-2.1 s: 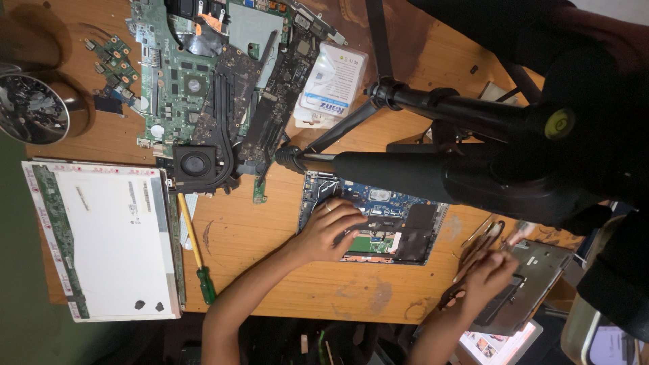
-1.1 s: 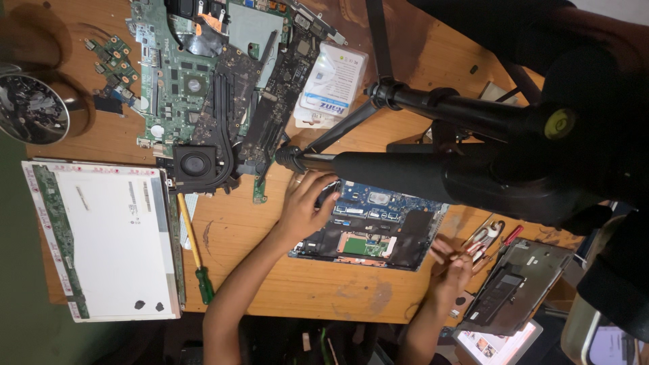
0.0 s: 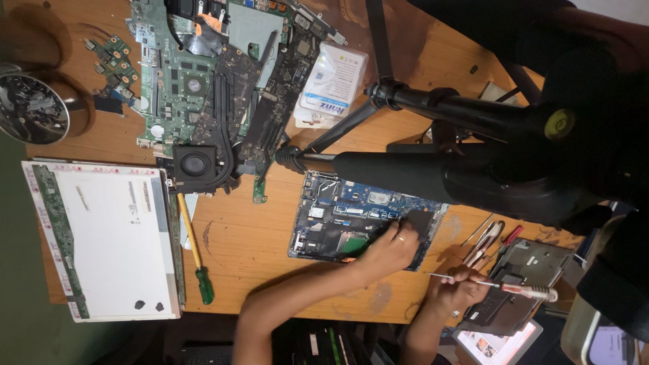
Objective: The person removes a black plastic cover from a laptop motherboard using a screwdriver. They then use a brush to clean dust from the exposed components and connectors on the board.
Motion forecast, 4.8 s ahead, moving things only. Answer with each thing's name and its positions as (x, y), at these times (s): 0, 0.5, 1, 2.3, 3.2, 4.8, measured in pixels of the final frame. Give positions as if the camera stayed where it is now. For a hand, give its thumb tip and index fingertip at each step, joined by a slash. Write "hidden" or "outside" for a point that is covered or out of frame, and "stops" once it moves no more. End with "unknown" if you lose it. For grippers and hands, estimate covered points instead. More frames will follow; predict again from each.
red and white screwdriver: (510, 289) (489, 296) (473, 297) (469, 295) (458, 302) (520, 336)
left hand: (406, 246)/(404, 238) (413, 241)/(408, 231) (416, 253)/(427, 246) (433, 259)/(433, 258) (434, 254)/(435, 254) (414, 249)/(428, 242)
right hand: (472, 284)/(472, 275) (460, 279)/(457, 267) (443, 267)/(448, 260) (440, 269)/(437, 267) (434, 282)/(441, 273) (489, 302)/(475, 296)

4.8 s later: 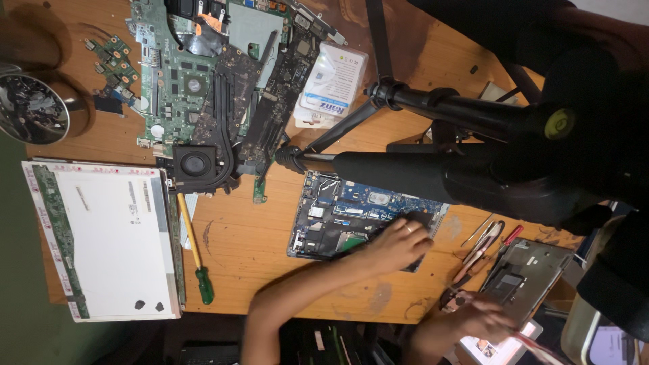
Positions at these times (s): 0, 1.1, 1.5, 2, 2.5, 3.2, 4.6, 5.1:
red and white screwdriver: (519, 337) (451, 322) (451, 321) (452, 319) (459, 316) (447, 319) (453, 320) (458, 317)
left hand: (414, 249)/(428, 242) (397, 258)/(418, 240) (394, 256)/(419, 239) (393, 258)/(420, 237) (397, 260)/(420, 236) (411, 259)/(424, 260) (424, 277)/(429, 281) (422, 278)/(429, 282)
right hand: (489, 302)/(475, 296) (434, 300)/(430, 291) (438, 305)/(431, 293) (444, 303)/(436, 290) (443, 299)/(439, 288) (427, 294)/(429, 288) (437, 309)/(442, 300) (433, 296)/(432, 295)

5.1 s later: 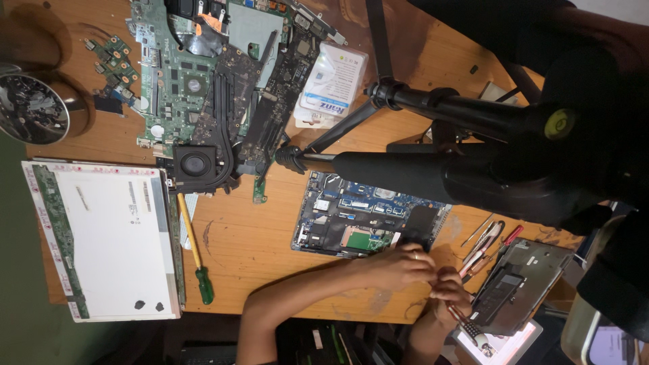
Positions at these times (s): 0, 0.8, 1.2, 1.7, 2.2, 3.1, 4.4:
red and white screwdriver: (459, 317) (460, 318) (462, 318) (490, 314) (522, 336) (516, 333) (386, 276)
left hand: (423, 278)/(429, 282) (423, 279)/(430, 280) (417, 276)/(427, 275) (408, 267)/(418, 258) (416, 273)/(432, 271) (326, 222)/(329, 218) (308, 239)/(316, 228)
right hand: (434, 296)/(432, 295) (434, 298)/(434, 294) (433, 298)/(441, 292) (444, 270)/(441, 267) (431, 256)/(437, 260) (471, 307)/(459, 299) (365, 256)/(362, 255)

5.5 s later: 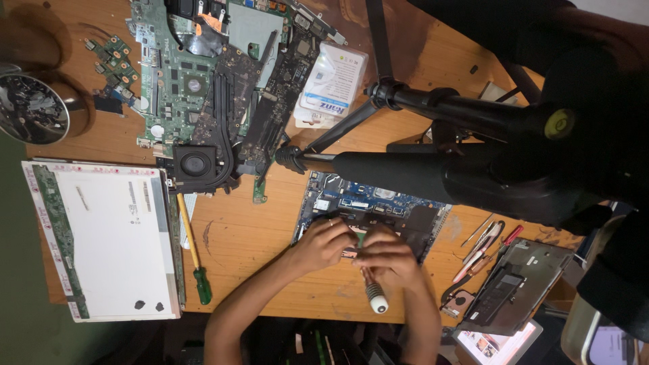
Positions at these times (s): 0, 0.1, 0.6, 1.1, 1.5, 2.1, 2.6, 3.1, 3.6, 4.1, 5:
red and white screwdriver: (370, 281) (369, 280) (372, 280) (374, 282) (386, 263) (428, 285) hidden hidden hidden (448, 304) (406, 268)
left hand: (348, 234)/(351, 242) (353, 238)/(349, 243) (356, 240)/(352, 237) (353, 238)/(351, 240) (356, 247)/(347, 232) (348, 245)/(353, 244) (411, 276)/(418, 273) (450, 274)/(460, 270) (390, 277)/(401, 269) (300, 209)/(294, 206) (305, 236)/(292, 231)
right hand: (359, 276)/(356, 264) (354, 269)/(355, 257) (359, 256)/(358, 255) (352, 259)/(353, 255) (363, 252)/(362, 244) (430, 280)/(395, 267) (456, 303)/(444, 280) (460, 300)/(444, 275) (465, 304)/(443, 276) (435, 294)/(405, 277) (391, 265)/(389, 255)

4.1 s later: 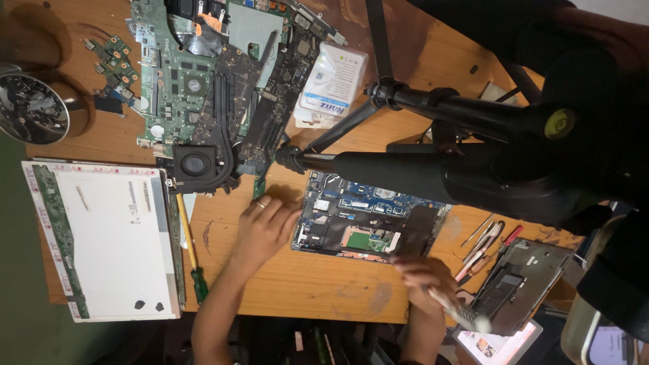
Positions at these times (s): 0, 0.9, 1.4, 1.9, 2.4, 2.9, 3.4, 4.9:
red and white screwdriver: (447, 304) (405, 269) (394, 264) (368, 258) (351, 263) (356, 258) (347, 276) (425, 321)
left hand: (299, 209)/(293, 206) (304, 237)/(291, 232) (293, 244)/(307, 229) (294, 243)/(301, 234) (332, 226)/(335, 226) (342, 229)/(332, 225) (336, 234)/(327, 235) (339, 241)/(346, 241)
right hand: (434, 294)/(405, 278) (391, 266)/(389, 256) (373, 270)/(374, 263) (349, 248)/(347, 242) (331, 246)/(338, 241) (334, 253)/(345, 239) (342, 260)/(338, 247) (396, 309)/(391, 299)

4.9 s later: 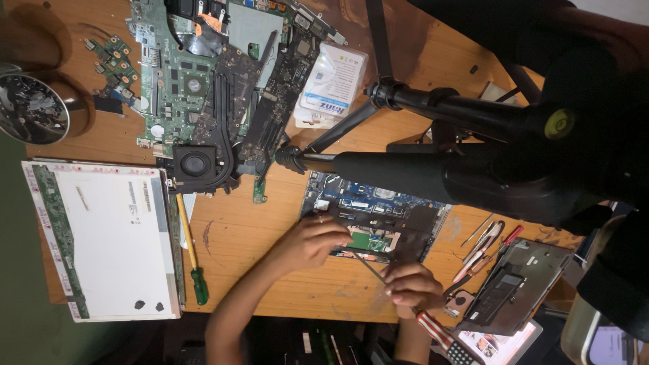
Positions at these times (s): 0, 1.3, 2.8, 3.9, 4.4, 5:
red and white screwdriver: (426, 321) (339, 350) (370, 266) (354, 281) (375, 267) (384, 246)
left hand: (340, 241)/(346, 241) (448, 276)/(450, 269) (288, 237)/(306, 229) (276, 225)/(288, 210) (286, 232)/(300, 220) (293, 234)/(301, 225)
right hand: (397, 309)/(392, 299) (367, 342)/(363, 339) (374, 270)/(346, 259) (332, 257)/(323, 259) (342, 252)/(346, 248) (356, 239)/(355, 234)

